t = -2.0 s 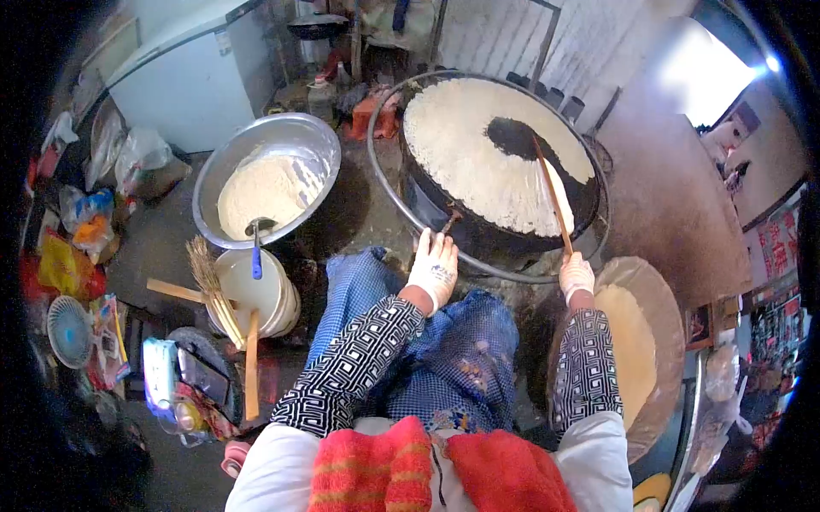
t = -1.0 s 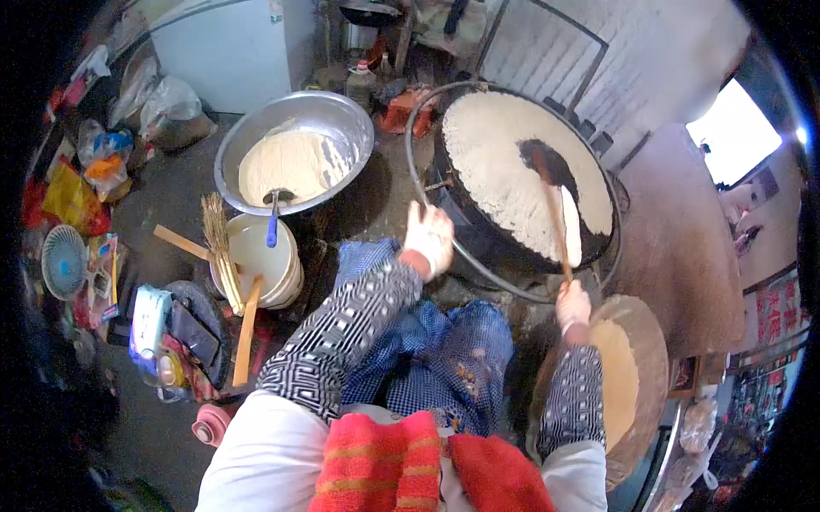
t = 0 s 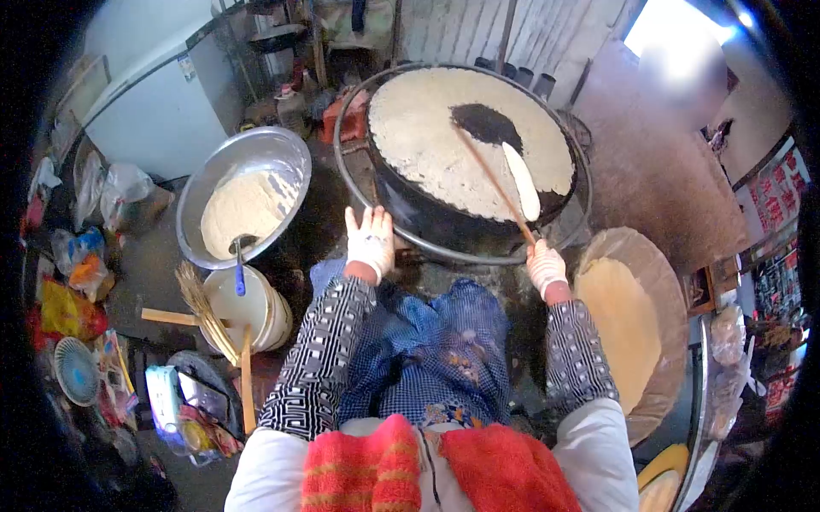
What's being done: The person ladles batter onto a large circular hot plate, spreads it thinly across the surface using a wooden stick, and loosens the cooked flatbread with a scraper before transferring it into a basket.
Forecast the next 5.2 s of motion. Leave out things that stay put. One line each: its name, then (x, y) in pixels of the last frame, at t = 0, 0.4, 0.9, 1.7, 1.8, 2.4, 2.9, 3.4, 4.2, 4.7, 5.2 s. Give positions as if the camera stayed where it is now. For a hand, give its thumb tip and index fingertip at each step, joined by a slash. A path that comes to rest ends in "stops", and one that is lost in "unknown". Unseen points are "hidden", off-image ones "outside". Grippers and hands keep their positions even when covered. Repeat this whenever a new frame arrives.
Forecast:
long wooden spreading stick: (495, 184) (514, 180) (502, 184) (518, 278) (513, 262) (493, 193) (495, 176) (499, 182) (513, 186) (542, 208) (525, 199)
large round griddle with metal ring: (468, 154) (472, 154) (474, 156) (489, 172) (487, 170) (460, 150) (452, 152) (453, 153) (471, 182) (495, 187) (489, 170)
left hand: (387, 237)/(385, 213) (452, 271)/(448, 247) (422, 251)/(419, 233) (457, 297)/(462, 268) (465, 297)/(469, 268) (407, 249)/(409, 228) (375, 226)/(375, 208) (416, 248)/(409, 225) (394, 245)/(390, 222) (379, 233)/(377, 208) (493, 308)/(488, 291)
right hand: (532, 246)/(538, 251) (541, 244)/(548, 249) (534, 248)/(541, 251) (558, 356)/(567, 353) (554, 339)/(563, 336) (535, 264)/(543, 262) (535, 241)/(543, 244) (537, 243)/(545, 247) (543, 244)/(551, 244) (568, 272)/(573, 275) (555, 268)/(563, 269)

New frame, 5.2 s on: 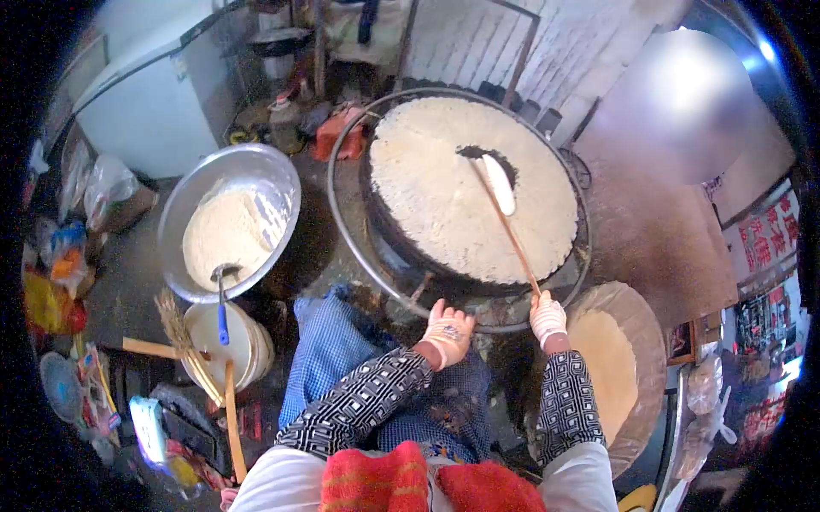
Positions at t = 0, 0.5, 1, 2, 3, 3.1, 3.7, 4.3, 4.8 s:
long wooden spreading stick: (505, 227) (524, 220) (529, 229) (526, 212) (494, 228) (490, 227) (498, 263) (481, 246) (507, 260)
metal ladle with blue handle: (222, 294) (222, 294) (222, 294) (222, 294) (222, 294) (222, 294) (224, 293) (263, 219) (477, 187)
left hand: (469, 340)/(465, 323) (415, 310)/(412, 297) (454, 329)/(449, 319) (347, 229)/(357, 215) (480, 379)/(485, 348) (465, 382)/(467, 353) (228, 328)/(218, 313) (267, 283)/(255, 260) (472, 247)/(462, 215)
right hand: (535, 298)/(543, 299) (547, 290)/(553, 293) (554, 299)/(558, 302) (557, 267)/(561, 282) (491, 277)/(491, 267) (486, 276)/(486, 266) (470, 318)/(478, 301) (459, 318)/(466, 302) (477, 342)/(479, 325)

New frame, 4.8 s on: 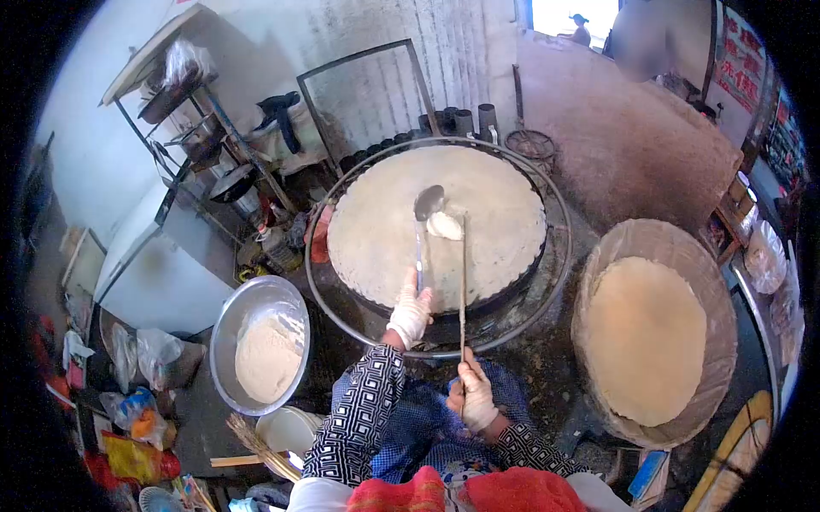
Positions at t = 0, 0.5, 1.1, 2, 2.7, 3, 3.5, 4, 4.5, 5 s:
long wooden spreading stick: (463, 288) (475, 265) (419, 320) (460, 251) (370, 306) (447, 261) (433, 268) (470, 262) (419, 292) (452, 278)
metal ladle with blue handle: (422, 230) (365, 267) (276, 362) (286, 377) stops
left hand: (428, 292)/(411, 268) (364, 301)/(370, 307) (279, 387)/(281, 387) (322, 332)/(318, 309) (406, 356)/(401, 346) (428, 360)/(422, 352) (437, 364)/(427, 351) (455, 367)/(448, 352) (372, 340)/(371, 340) (456, 367)/(461, 344)
right hand: (462, 368)/(463, 352) (469, 345)/(469, 327) (492, 361)/(484, 341) (471, 318)/(477, 298) (417, 363)/(413, 351) (502, 314)/(490, 289) (463, 331)/(461, 316) (523, 322)/(512, 295) (461, 358)/(454, 341) (512, 331)/(503, 311)

